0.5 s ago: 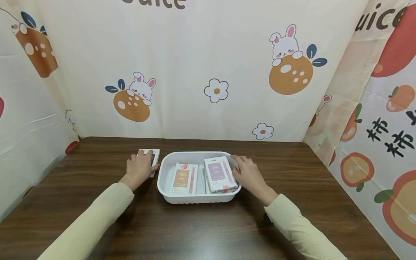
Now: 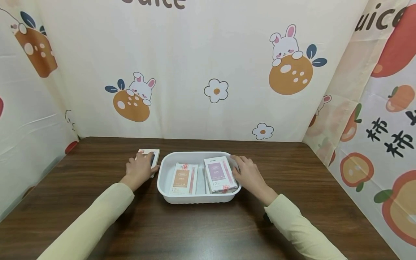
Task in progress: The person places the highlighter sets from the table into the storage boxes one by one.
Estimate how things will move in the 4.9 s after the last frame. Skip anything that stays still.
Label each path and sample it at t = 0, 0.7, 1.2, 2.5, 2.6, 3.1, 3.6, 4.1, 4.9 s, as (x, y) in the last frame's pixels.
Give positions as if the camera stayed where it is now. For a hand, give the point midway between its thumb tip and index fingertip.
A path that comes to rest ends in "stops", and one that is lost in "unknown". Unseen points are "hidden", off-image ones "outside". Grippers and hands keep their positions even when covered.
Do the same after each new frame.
white highlighter box with yellow-green label: (147, 161) (145, 161) (144, 158) (158, 149) (159, 150) (171, 156) (180, 160) (184, 165) (185, 172)
left hand: (153, 161) (152, 160) (151, 157) (166, 149) (168, 150) (179, 157) (189, 162) (192, 167) (192, 172)

